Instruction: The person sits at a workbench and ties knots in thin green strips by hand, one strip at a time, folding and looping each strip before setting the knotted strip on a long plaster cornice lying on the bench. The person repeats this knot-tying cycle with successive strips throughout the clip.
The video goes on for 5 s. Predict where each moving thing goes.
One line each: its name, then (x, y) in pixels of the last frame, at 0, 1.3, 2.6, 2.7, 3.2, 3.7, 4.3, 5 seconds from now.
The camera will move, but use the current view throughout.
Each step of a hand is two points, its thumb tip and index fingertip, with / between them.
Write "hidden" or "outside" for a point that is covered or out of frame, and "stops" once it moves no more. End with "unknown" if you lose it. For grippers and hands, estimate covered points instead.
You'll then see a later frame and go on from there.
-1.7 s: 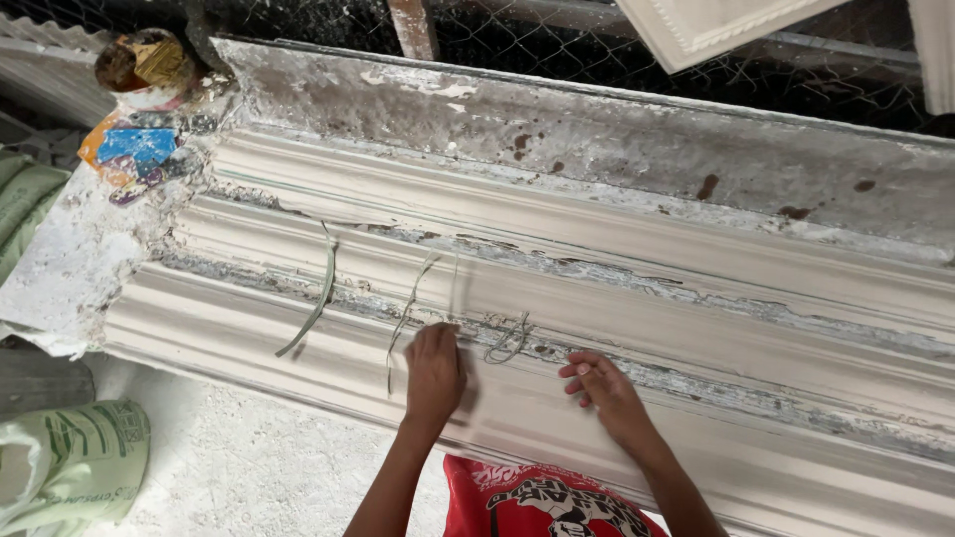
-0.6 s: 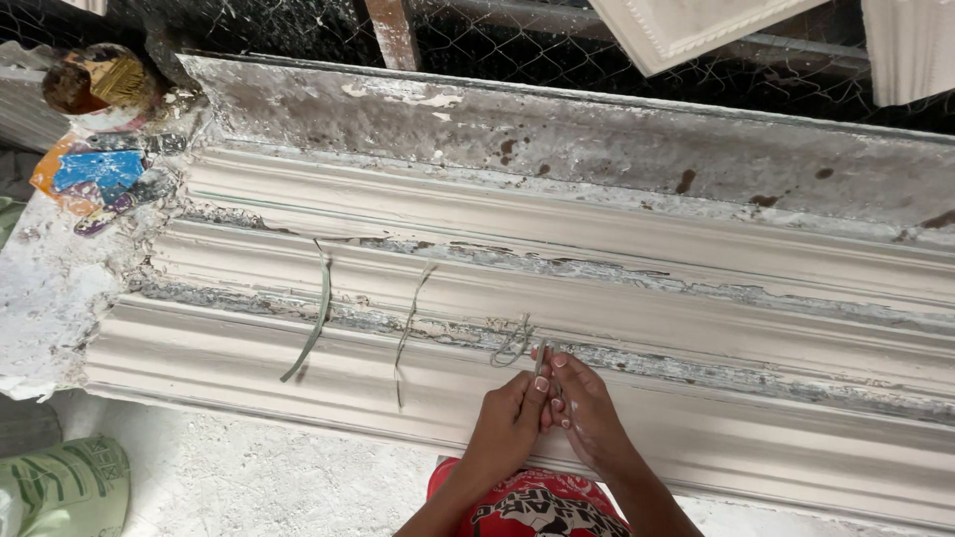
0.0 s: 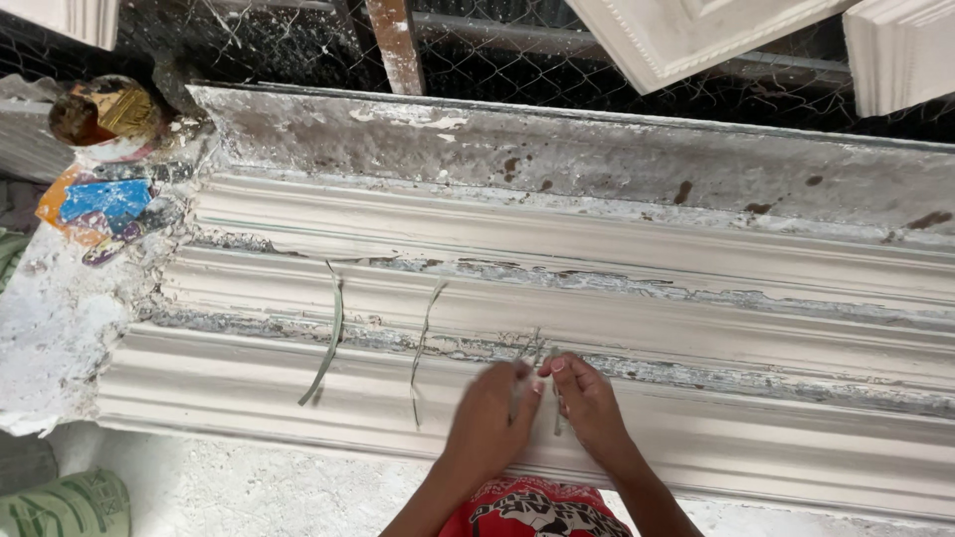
thin green strip: (555, 391) (565, 340) (539, 393) (548, 391) (548, 379) (538, 366) (549, 369) (559, 375)
left hand: (535, 387)/(530, 379) (537, 392)/(534, 386) (533, 375)/(540, 385) (535, 378)/(537, 383) (537, 382)/(546, 371) (534, 366)/(540, 370) (551, 366)/(551, 364) (540, 379)/(547, 382)
right hand: (553, 365)/(539, 382) (548, 366)/(539, 370) (545, 387)/(545, 380) (549, 389)/(555, 382) (555, 382)/(559, 378) (547, 379)/(547, 364) (565, 370)/(560, 362) (545, 382)/(537, 366)

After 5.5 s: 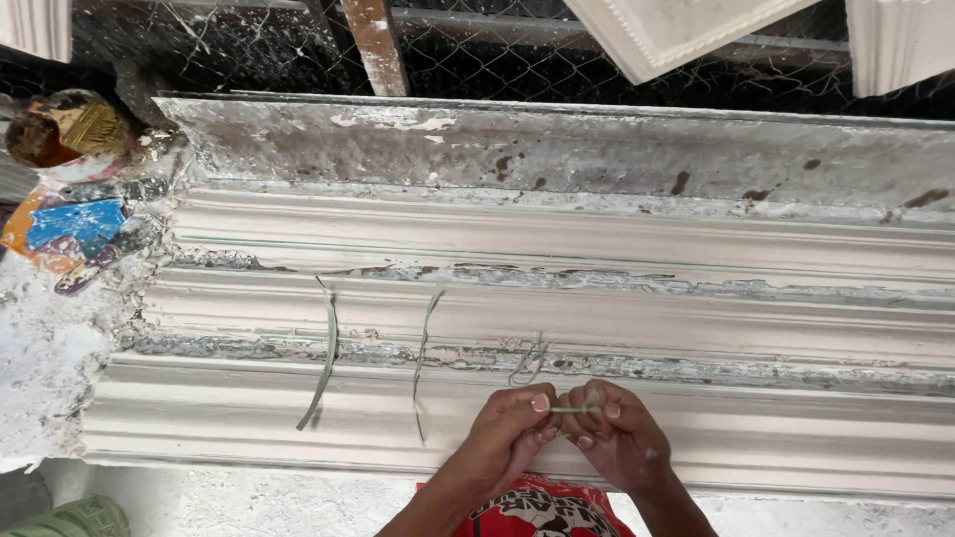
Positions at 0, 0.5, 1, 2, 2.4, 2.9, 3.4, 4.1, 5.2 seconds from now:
thin green strip: (571, 409) (553, 389) (525, 376) (545, 391) (512, 374) (527, 374) (527, 365) stops
thin green strip: (419, 362) (419, 362) (419, 362) (419, 362) (419, 362) (419, 362) (422, 355) (557, 420) (569, 387)
left hand: (549, 403)/(542, 428) (537, 410)/(557, 417) (515, 357)/(536, 358) (519, 393)/(538, 416) (507, 369)/(503, 374) (510, 383)/(510, 394) (428, 362)/(420, 360) (539, 426)/(555, 428) (555, 407)/(552, 412)
right hand: (600, 398)/(603, 415) (589, 381)/(590, 372) (580, 412)/(588, 417) (581, 386)/(590, 385) (536, 407)/(543, 411) (561, 363)/(556, 357) (586, 372)/(578, 364) (593, 350)/(583, 356) (575, 369)/(555, 380)

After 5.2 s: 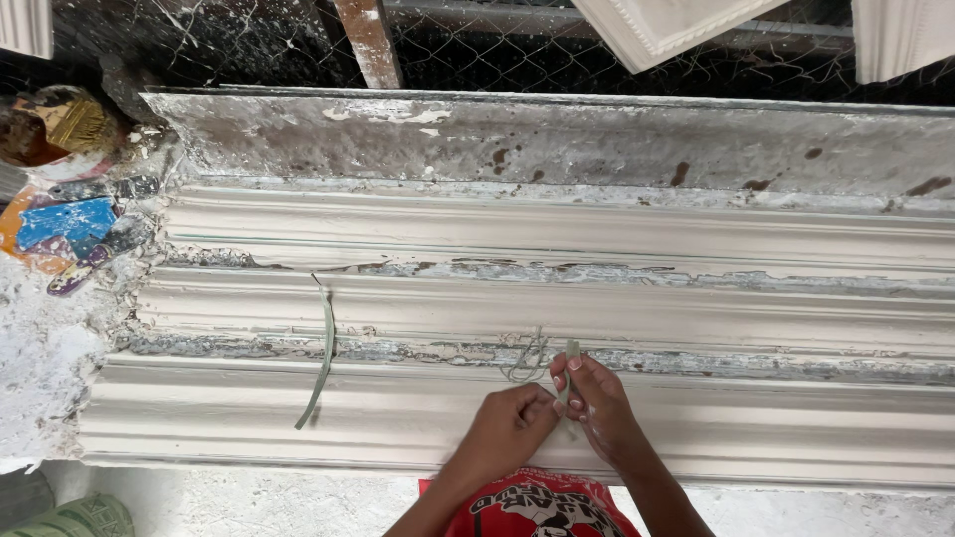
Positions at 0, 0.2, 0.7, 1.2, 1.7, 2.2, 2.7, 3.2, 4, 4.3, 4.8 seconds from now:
thin green strip: (569, 385) (547, 380) (605, 342) (591, 337) (577, 386) (577, 403) (586, 389) (591, 381) (575, 372) (580, 378) (582, 380)
left hand: (555, 403)/(552, 407) (530, 398)/(543, 371) (518, 371)/(519, 362) (542, 386)/(541, 379) (567, 427)/(571, 419) (568, 416)/(572, 413) (570, 378)/(570, 376) (582, 389)/(584, 379) (568, 378)/(572, 378) (574, 376)/(568, 380) (575, 388)/(578, 373)
right hand: (574, 364)/(554, 375) (555, 393)/(550, 405) (613, 347)/(590, 331) (567, 362)/(544, 359) (567, 403)/(555, 409) (573, 414)/(574, 413) (585, 386)/(600, 374) (587, 382)/(595, 376) (577, 378)/(581, 368) (579, 377)/(577, 373) (591, 375)/(589, 372)

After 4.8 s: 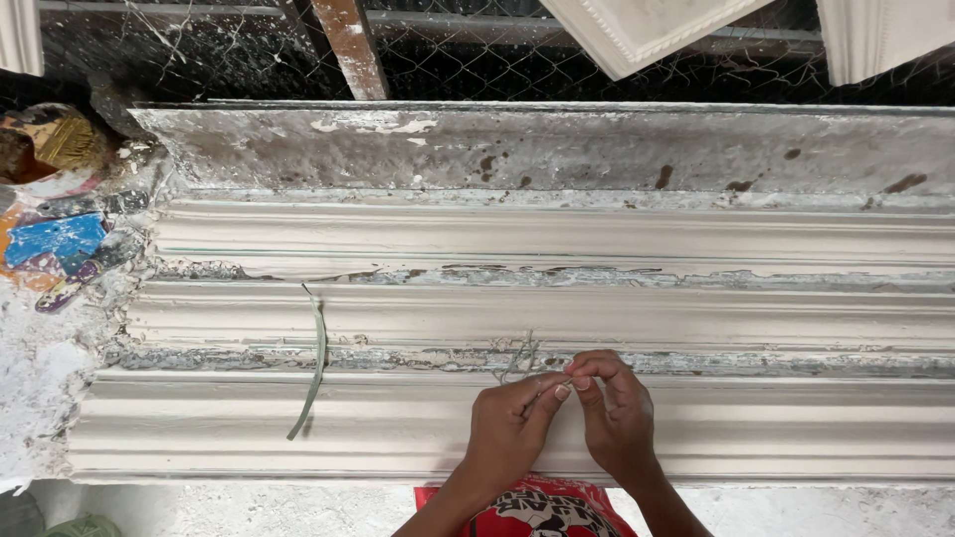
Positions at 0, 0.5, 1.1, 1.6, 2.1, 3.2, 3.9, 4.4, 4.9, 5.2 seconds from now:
thin green strip: (569, 382) (561, 374) (552, 385) (564, 395) (568, 391) (519, 375) (537, 391) (514, 379) stops
left hand: (564, 390)/(567, 376) (537, 372)/(547, 375) (535, 393)/(549, 392) (557, 431)/(571, 429) (543, 406)/(561, 412) (522, 368)/(509, 373) (522, 403)/(521, 406) (499, 383)/(485, 389) (350, 337)/(328, 333) (335, 349)/(330, 350)
right hand: (580, 378)/(577, 374) (572, 382)/(559, 382) (572, 384)/(557, 388) (594, 376)/(592, 384) (598, 364)/(599, 369) (564, 383)/(570, 383) (548, 378)/(554, 373) (537, 365)/(538, 368) (576, 352)/(578, 343) (565, 356)/(560, 346)

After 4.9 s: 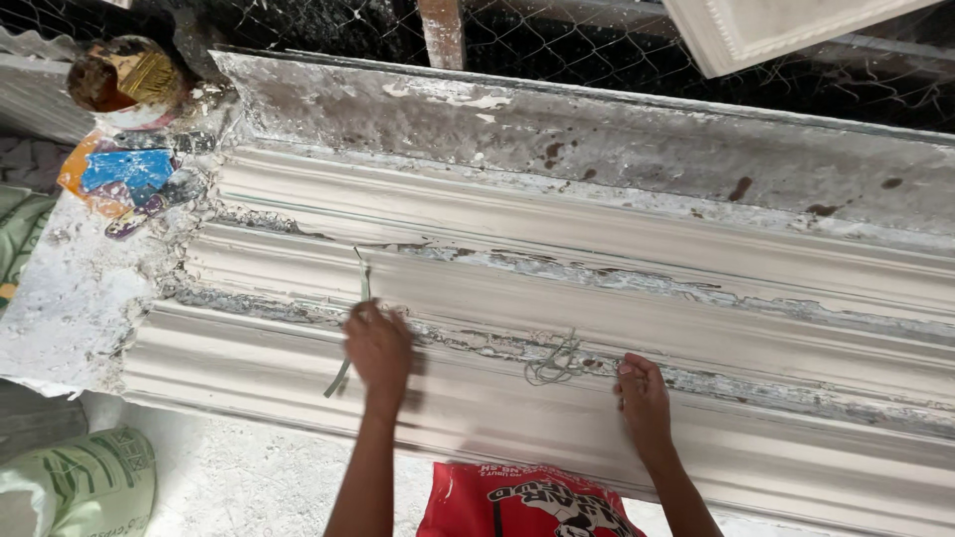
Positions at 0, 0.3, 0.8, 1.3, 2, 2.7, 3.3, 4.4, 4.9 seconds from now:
wide green strip: (364, 319) (369, 323) (582, 359) (601, 414) (607, 402) (652, 446) (675, 436) hidden (701, 413)
narrow green sliver: hidden hidden hidden hidden hidden hidden hidden (634, 336) (708, 362)
left hand: (394, 306)/(373, 299) (377, 316)/(371, 315) (556, 378)/(557, 375) (578, 416)/(605, 401) (602, 400)/(573, 406) (629, 427)/(619, 418) (642, 403)/(640, 398) (600, 337)/(593, 341) (665, 384)/(665, 365)
right hand: (618, 357)/(620, 348) (606, 359)/(601, 348) (576, 386)/(568, 372) (611, 369)/(601, 383) (596, 394)/(595, 380) (624, 413)/(612, 396) (638, 399)/(625, 388) outside (683, 392)/(671, 391)

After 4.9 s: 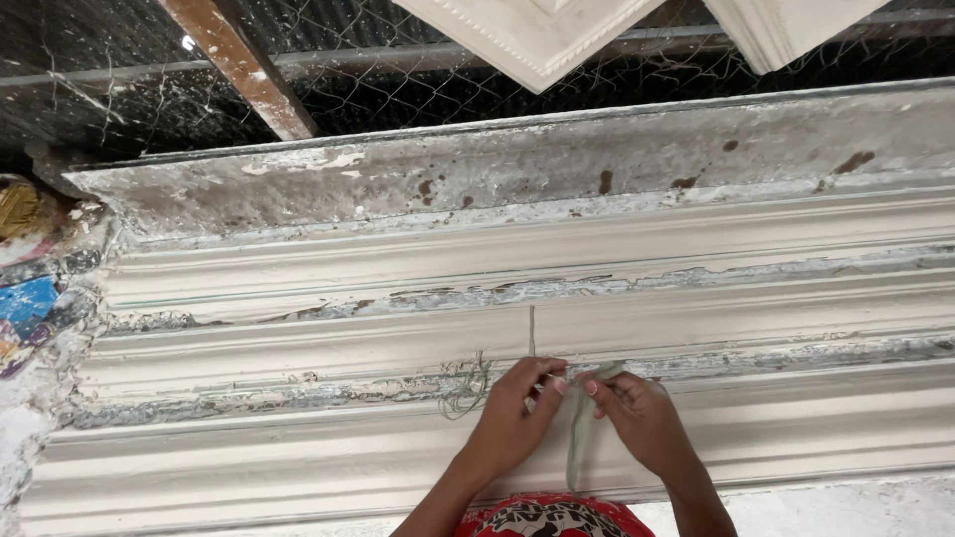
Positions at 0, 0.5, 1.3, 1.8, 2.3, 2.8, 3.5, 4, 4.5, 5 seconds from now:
wide green strip: (580, 406) (571, 401) (693, 399) (572, 407) (562, 384) (728, 495) (571, 396) (561, 378) (560, 387) (564, 408)
narrow bent green sliver: hidden hidden (534, 357) (520, 337) stops
left hand: (556, 384)/(558, 365) (563, 387)/(562, 378) (509, 347)/(506, 341) (538, 389)/(532, 354) (558, 391)/(552, 384) (497, 337)/(496, 341) (570, 436)/(579, 424) (526, 384)/(539, 398) (548, 394)/(547, 412) (526, 413)/(550, 388)
right hand: (589, 386)/(582, 388) (572, 391)/(568, 387) (732, 380)/(713, 382) (574, 393)/(572, 395) (564, 398)/(568, 392) (794, 467)/(793, 463) (590, 366)/(585, 373) (573, 371)/(556, 382) (571, 369)/(550, 361) (551, 403)/(546, 402)

